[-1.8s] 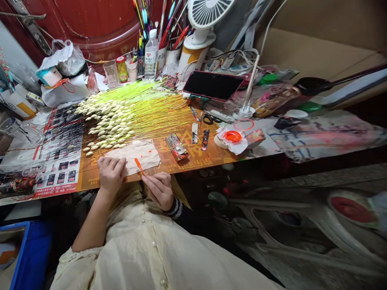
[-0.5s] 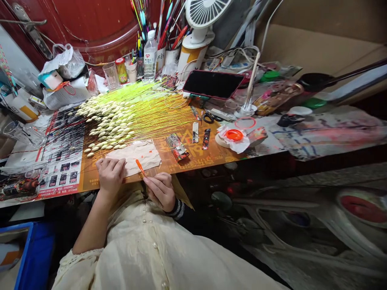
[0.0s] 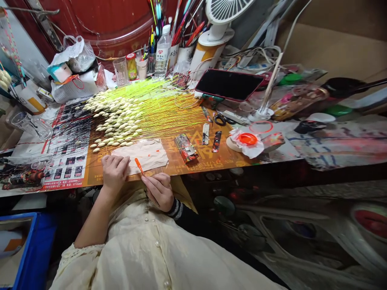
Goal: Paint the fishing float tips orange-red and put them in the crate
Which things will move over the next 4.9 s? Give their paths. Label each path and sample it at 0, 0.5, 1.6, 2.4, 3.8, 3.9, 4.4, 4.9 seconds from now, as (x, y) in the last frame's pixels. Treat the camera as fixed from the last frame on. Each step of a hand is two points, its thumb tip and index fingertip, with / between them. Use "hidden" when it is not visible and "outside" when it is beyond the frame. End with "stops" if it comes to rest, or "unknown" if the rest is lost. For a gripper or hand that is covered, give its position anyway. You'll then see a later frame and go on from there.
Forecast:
paintbrush with orange-red tip: (143, 173) (142, 174) (136, 176) (136, 175) (129, 178) stops
thin fishing float with cream body: (121, 158) (121, 158) (115, 160) (115, 160) (112, 162) stops
left hand: (129, 163)/(131, 158) (128, 163)/(130, 159) (122, 165)/(125, 159) (122, 165)/(124, 159) (118, 167)/(120, 159) stops
right hand: (149, 186)/(143, 178) (147, 186)/(141, 177) (142, 187)/(135, 180) (142, 186)/(135, 179) (136, 188)/(128, 181) stops

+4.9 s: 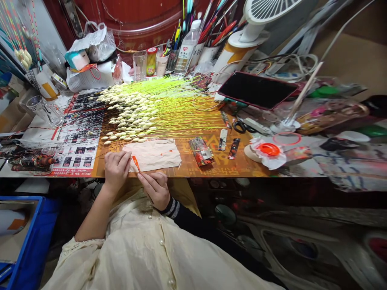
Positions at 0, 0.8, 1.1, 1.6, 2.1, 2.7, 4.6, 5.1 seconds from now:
paintbrush with orange-red tip: (140, 172) (140, 172) (140, 172) (140, 172) (142, 172) (146, 176) hidden (189, 161)
thin fishing float with cream body: (123, 155) (123, 154) (123, 154) (124, 154) (123, 154) (122, 152) outside hidden
left hand: (129, 160)/(132, 153) (129, 160)/(132, 153) (129, 160)/(132, 152) (129, 160)/(132, 153) (130, 160)/(132, 152) (128, 159)/(131, 150) outside unknown
right hand: (145, 184)/(139, 175) (145, 185)/(139, 176) (144, 184)/(139, 176) (145, 184)/(139, 175) (146, 184)/(141, 176) (152, 190)/(147, 182) unknown

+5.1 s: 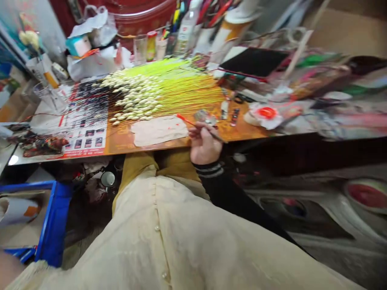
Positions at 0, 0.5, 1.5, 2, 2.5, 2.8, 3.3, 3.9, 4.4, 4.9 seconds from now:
paintbrush with orange-red tip: (198, 127) (205, 124) (205, 124) (202, 123) (201, 125) (202, 125) (204, 126) (192, 119) (204, 128) (201, 129)
thin fishing float with cream body: (116, 123) (116, 123) (116, 123) (116, 123) (116, 123) (116, 123) (119, 115) (132, 130) (145, 133) (142, 135)
right hand: (204, 128)/(196, 124) (212, 124)/(205, 121) (210, 123)/(203, 120) (209, 124)/(202, 121) (207, 126)/(202, 123) (208, 126)/(202, 123) (210, 128)/(203, 124) (187, 133)/(188, 119) (194, 139)/(199, 121) (193, 138)/(196, 122)

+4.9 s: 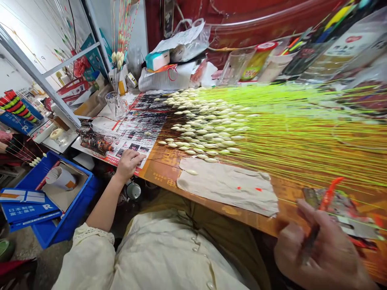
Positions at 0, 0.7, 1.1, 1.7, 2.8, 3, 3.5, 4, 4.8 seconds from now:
paintbrush with orange-red tip: (317, 222) (316, 223) (316, 224) (317, 225) (357, 208) (367, 203) hidden hidden hidden
thin fishing float with cream body: (192, 172) (191, 171) (190, 173) (189, 172) (199, 162) (201, 163) (204, 162) (208, 162) (210, 163)
left hand: (138, 159)/(147, 156) (137, 159)/(145, 156) (137, 159)/(145, 157) (137, 159)/(146, 157) (227, 182)/(254, 176) (267, 185)/(296, 182) (267, 183)/(282, 179) (266, 180)/(284, 177) (266, 181)/(281, 176)
right hand: (286, 223)/(310, 207) (285, 223)/(315, 209) (285, 224)/(314, 209) (285, 225)/(317, 211) (321, 219)/(360, 201) (327, 217)/(367, 197) unknown

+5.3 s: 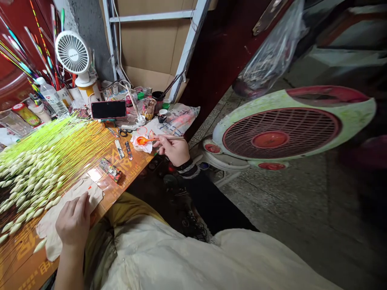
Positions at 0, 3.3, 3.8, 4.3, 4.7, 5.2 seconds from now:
paintbrush with orange-red tip: (160, 139) (127, 189) (123, 191) (122, 191) (124, 189) (122, 194)
right hand: (160, 136)/(154, 139) (131, 197)/(123, 194) (128, 200)/(120, 195) (127, 198)/(120, 194) (128, 197)/(122, 192) (128, 201)/(121, 198)

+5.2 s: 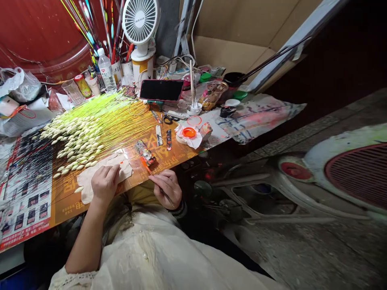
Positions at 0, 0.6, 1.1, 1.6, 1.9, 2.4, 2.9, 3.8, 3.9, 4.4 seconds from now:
paintbrush with orange-red tip: (152, 175) (144, 176) (144, 176) (143, 179) (138, 180) (136, 180) (140, 182) (130, 185) stops
left hand: (119, 171)/(121, 166) (119, 172)/(120, 167) (119, 171)/(120, 167) (119, 171)/(121, 167) (120, 172)/(121, 168) (120, 172)/(121, 169) (119, 172)/(120, 169) (99, 187)/(99, 180) stops
right hand: (155, 183)/(151, 177) (148, 186)/(143, 178) (148, 187)/(143, 178) (148, 188)/(143, 182) (143, 192)/(137, 184) (142, 192)/(135, 184) (144, 192)/(138, 186) (137, 197)/(129, 190) stops

